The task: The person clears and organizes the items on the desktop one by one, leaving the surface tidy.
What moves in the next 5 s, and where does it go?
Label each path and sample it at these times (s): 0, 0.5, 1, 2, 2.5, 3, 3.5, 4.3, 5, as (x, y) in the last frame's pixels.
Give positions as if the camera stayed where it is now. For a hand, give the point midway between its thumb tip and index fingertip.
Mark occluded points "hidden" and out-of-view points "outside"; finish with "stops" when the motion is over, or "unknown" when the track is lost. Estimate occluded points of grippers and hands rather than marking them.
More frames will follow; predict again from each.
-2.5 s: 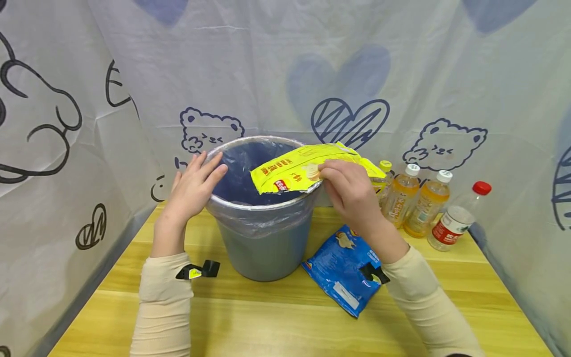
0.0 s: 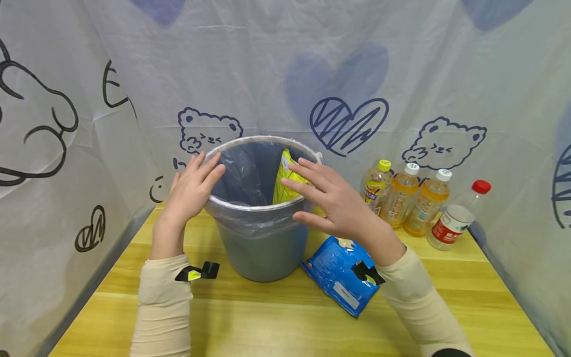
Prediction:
blue chip bag: (344, 271) (344, 271) (344, 271) (347, 263) (348, 262) (350, 252) (356, 245) (351, 226) (366, 206)
right hand: (287, 199) (319, 211) (331, 244) (331, 288) (333, 282) (337, 273) (343, 263) (368, 239) (387, 223)

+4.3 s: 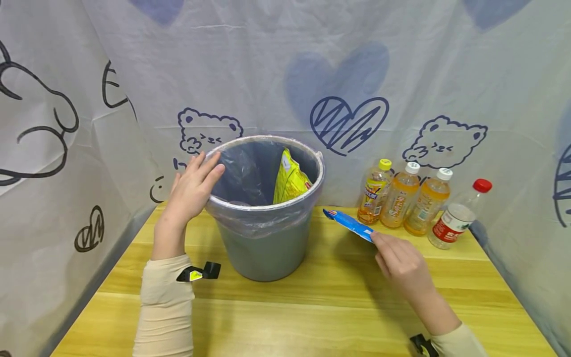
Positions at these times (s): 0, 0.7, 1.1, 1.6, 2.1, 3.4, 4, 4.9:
blue chip bag: (351, 225) (365, 206) (370, 190) (360, 176) (339, 173) (306, 197) (294, 192) (272, 187)
right hand: (368, 238) (387, 222) (394, 209) (388, 200) (352, 197) (342, 215) (348, 174) (314, 184)

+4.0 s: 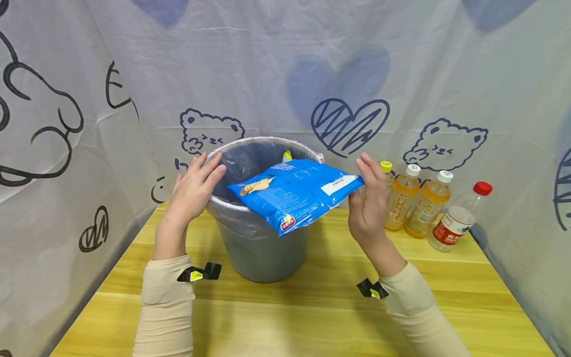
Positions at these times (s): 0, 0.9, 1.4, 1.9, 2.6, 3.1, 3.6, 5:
blue chip bag: (295, 193) (273, 188) stops
right hand: (349, 176) (315, 185) (323, 191) (337, 196) (376, 203) (414, 206) (441, 206) (466, 205)

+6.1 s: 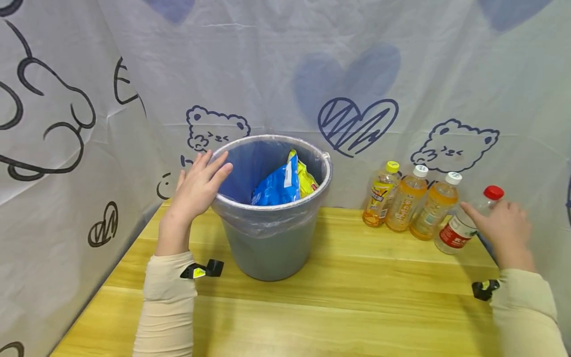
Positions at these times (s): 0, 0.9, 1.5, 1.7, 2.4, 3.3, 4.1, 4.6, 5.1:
clear water bottle with red cap: (464, 223) (460, 231) (456, 236) (451, 235) (420, 231) (383, 214) (373, 198) (369, 186) (372, 172)
right hand: (469, 208) (463, 221) (461, 225) (456, 225) (427, 216) (388, 202) (375, 189) (373, 181) (372, 176)

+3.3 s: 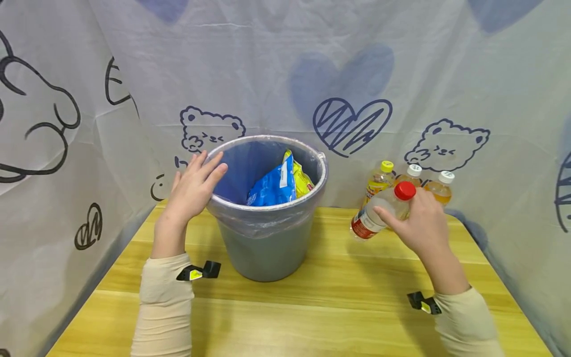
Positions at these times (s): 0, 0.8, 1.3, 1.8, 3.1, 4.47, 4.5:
clear water bottle with red cap: (378, 212) (365, 196) (362, 185) (362, 175) (355, 157) (330, 166) (328, 166)
right hand: (382, 201) (370, 188) (368, 181) (367, 175) (359, 165) (341, 176) (341, 176)

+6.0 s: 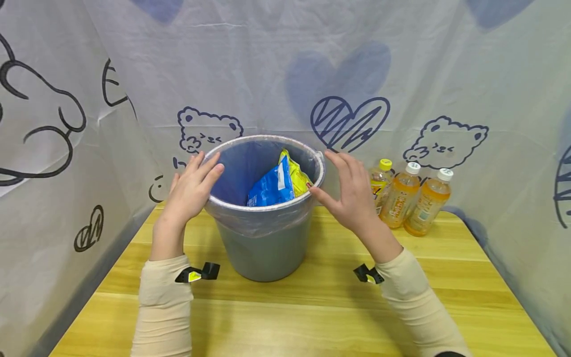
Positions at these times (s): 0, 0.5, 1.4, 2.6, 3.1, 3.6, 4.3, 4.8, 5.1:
right hand: (316, 171) (326, 177) (350, 193) (395, 199) (414, 199) (429, 195) (432, 189) (426, 189) (424, 190)

